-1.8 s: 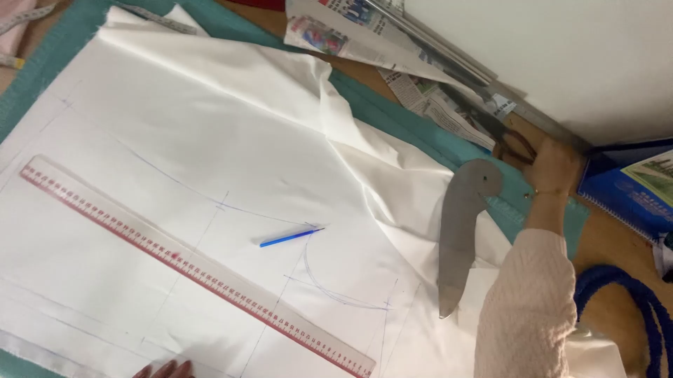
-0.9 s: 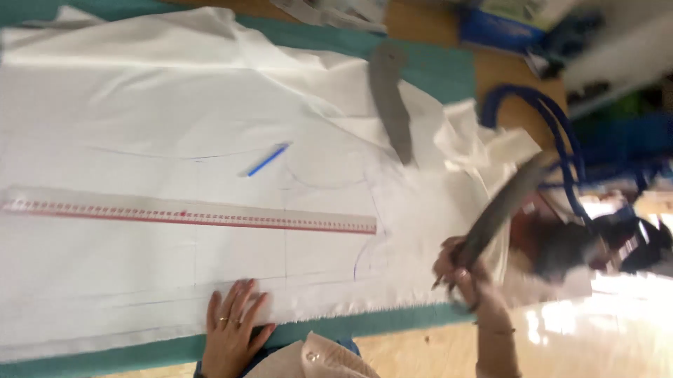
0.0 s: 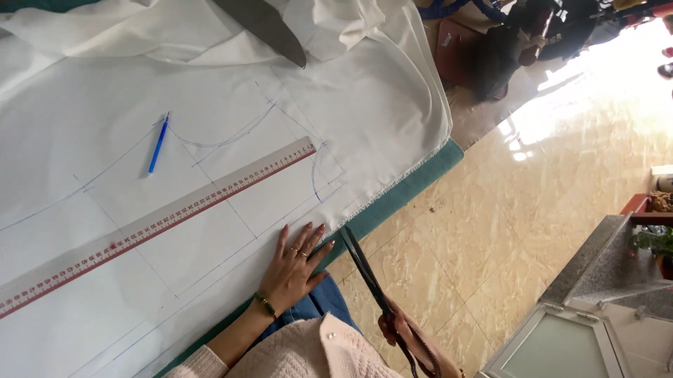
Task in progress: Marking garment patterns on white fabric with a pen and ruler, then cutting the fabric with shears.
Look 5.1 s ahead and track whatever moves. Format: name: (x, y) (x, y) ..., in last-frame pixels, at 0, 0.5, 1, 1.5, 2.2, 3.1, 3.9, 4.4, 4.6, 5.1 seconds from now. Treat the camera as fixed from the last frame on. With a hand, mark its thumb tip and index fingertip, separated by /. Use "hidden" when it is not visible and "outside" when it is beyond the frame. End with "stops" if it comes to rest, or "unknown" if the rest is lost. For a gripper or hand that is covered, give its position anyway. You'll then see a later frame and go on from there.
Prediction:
large dark tailor's shears: (383, 301) (390, 279) (385, 251) (388, 252) (389, 255) (381, 254) stops
left hand: (329, 274)/(334, 240) (342, 259)/(348, 224) (347, 256)/(343, 222) stops
right hand: (396, 312)/(370, 304) (406, 286)/(382, 269) (397, 266)/(377, 245) (398, 265)/(379, 244) (398, 268)/(380, 245) (390, 266)/(372, 246) (394, 262)/(376, 243) (393, 261)/(377, 243) (392, 262)/(374, 244) (390, 263)/(373, 247)

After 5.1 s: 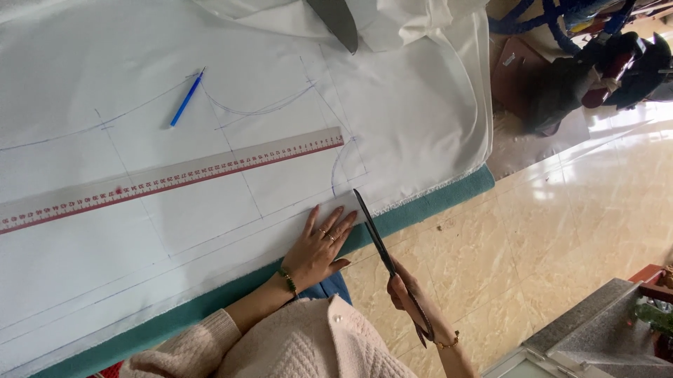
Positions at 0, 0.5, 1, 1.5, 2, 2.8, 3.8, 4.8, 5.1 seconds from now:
large dark tailor's shears: (388, 262) (388, 264) (408, 266) (429, 214) (414, 199) (398, 201) (396, 202) (396, 202) (377, 210)
left hand: (352, 262)/(355, 220) (351, 263)/(354, 221) (353, 262)/(358, 233) (361, 250)/(356, 235) (360, 241)/(357, 221) (360, 235)/(361, 225) (360, 235)/(357, 221) stops
right hand: (393, 278)/(378, 255) (392, 279)/(379, 255) (418, 275)/(393, 255) (453, 221)/(420, 217) (438, 200)/(405, 198) (427, 215)/(389, 191) (426, 199)/(394, 201) (415, 201)/(390, 201) (396, 214)/(370, 206)

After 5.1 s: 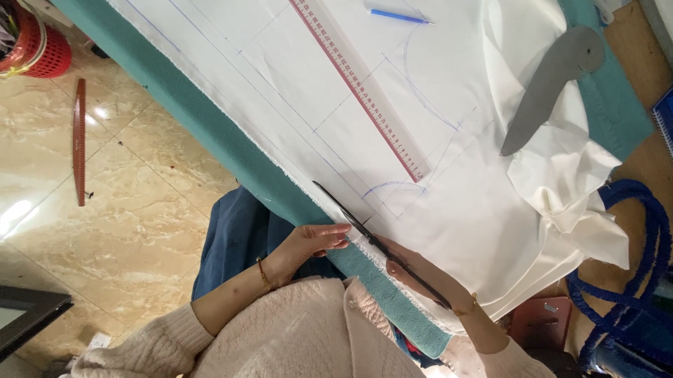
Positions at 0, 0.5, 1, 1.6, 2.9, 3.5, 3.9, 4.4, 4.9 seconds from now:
large dark tailor's shears: (373, 240) (359, 224) (347, 212) (326, 189) (258, 129) (233, 108) (233, 104) (242, 104) (211, 75)
long narrow white fabric strip: hidden (333, 213) (324, 208) (308, 196) (282, 165) (267, 151) (223, 120) (168, 65) (139, 31)
left hand: (343, 237)/(349, 226) (344, 238)/(351, 227) (342, 239)/(350, 230) (339, 237)/(349, 230) (343, 238)/(351, 233) (347, 236)/(347, 242) (269, 175)/(277, 171) (126, 29)/(146, 26) (105, 18)/(144, 23)
right hand: (385, 261)/(370, 233) (366, 243)/(359, 223) (347, 229)/(349, 217) (326, 207)/(336, 211) (255, 136)/(279, 159) (233, 112)/(255, 141) (232, 112)/(252, 140) (238, 108)/(253, 134) (204, 84)/(224, 114)

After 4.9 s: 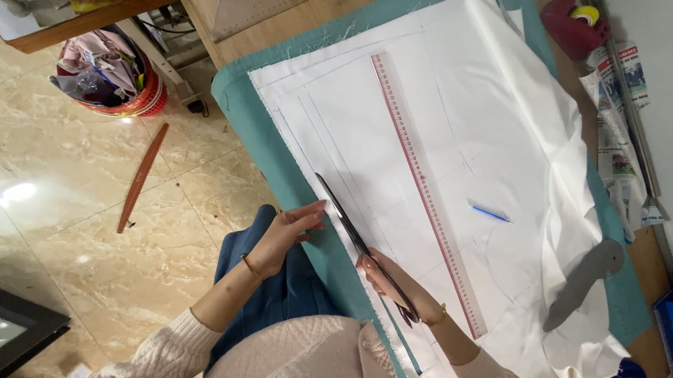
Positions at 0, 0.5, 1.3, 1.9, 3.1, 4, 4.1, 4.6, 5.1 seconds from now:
large dark tailor's shears: (362, 247) (355, 236) (333, 195) (322, 175) (304, 147) (303, 146) (304, 147) (487, 313) outside
long narrow white fabric strip: (338, 225) (332, 217) (329, 212) (327, 210) (329, 211) (329, 211) (330, 210) (344, 218) (354, 229)
left hand: (319, 213)/(328, 203) (319, 210)/(325, 200) (318, 211)/(325, 201) (318, 211)/(324, 202) (318, 213)/(326, 204) (321, 215)/(329, 204) (323, 215)/(329, 204) (354, 257)/(356, 247) (386, 368)/(406, 363)
right hand: (364, 262)/(359, 273) (356, 244)/(355, 260) (334, 199)/(333, 223) (320, 174)/(326, 201) (303, 150)/(307, 178) (299, 148)/(306, 176) (303, 151)/(309, 179) (483, 327)/(460, 320) outside

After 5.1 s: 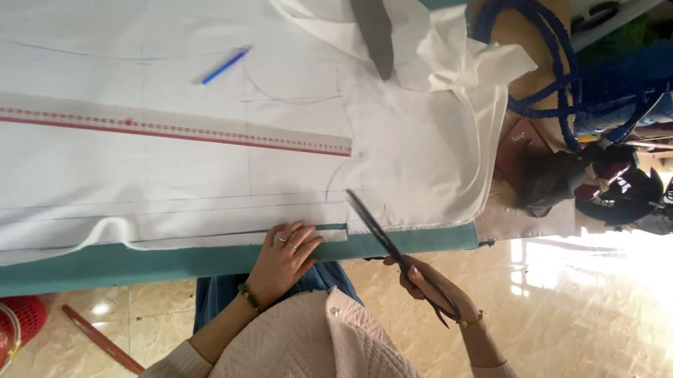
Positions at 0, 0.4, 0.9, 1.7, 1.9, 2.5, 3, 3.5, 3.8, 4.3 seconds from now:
large dark tailor's shears: (395, 254) (424, 251) (422, 226) (411, 213) (411, 213) (411, 212) (422, 219) (395, 222) (361, 227) (199, 269)
long narrow white fabric strip: (124, 235) (132, 238) (134, 235) (141, 237) (142, 237) (143, 237) (142, 237) (140, 240) (129, 243) (136, 260)
left hand: (315, 257)/(320, 238) (340, 261)/(341, 234) (346, 258)/(340, 228) (348, 254)/(344, 227) (349, 254)/(344, 226) (348, 253)/(344, 226) (348, 255)/(336, 235) (247, 243)/(252, 237) (129, 242)/(128, 246) (8, 329)/outside
right hand: (410, 270)/(383, 265) (442, 257)/(413, 254) (441, 227)/(414, 234) (432, 219)/(404, 212) (434, 219)/(406, 213) (430, 221)/(402, 212) (444, 235)/(418, 217) (423, 239)/(383, 223) (385, 239)/(357, 237) (208, 281)/(212, 277)

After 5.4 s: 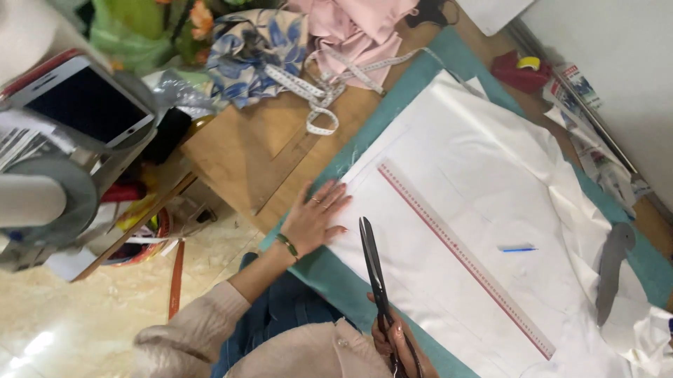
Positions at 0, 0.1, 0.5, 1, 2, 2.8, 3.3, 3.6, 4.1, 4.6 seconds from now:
large dark tailor's shears: (382, 302) (383, 297) (339, 305) (286, 311) (276, 258) (284, 249) (287, 244) (301, 230) (308, 225) (313, 220)
left hand: (347, 230)/(354, 196) (338, 220)/(345, 188) (343, 236)/(361, 209) (328, 219)/(330, 212) (306, 214)/(301, 216) (303, 215)/(298, 216) (303, 215)/(297, 217) (302, 214)/(297, 217) (299, 215)/(297, 217) (296, 216)/(294, 218)
right hand: (392, 316)/(372, 292) (394, 310)/(375, 288) (356, 338)/(335, 303) (286, 342)/(280, 305) (267, 272)/(255, 259) (277, 260)/(257, 254) (283, 251)/(261, 255) (294, 239)/(273, 242) (306, 231)/(282, 233) (314, 222)/(290, 226)

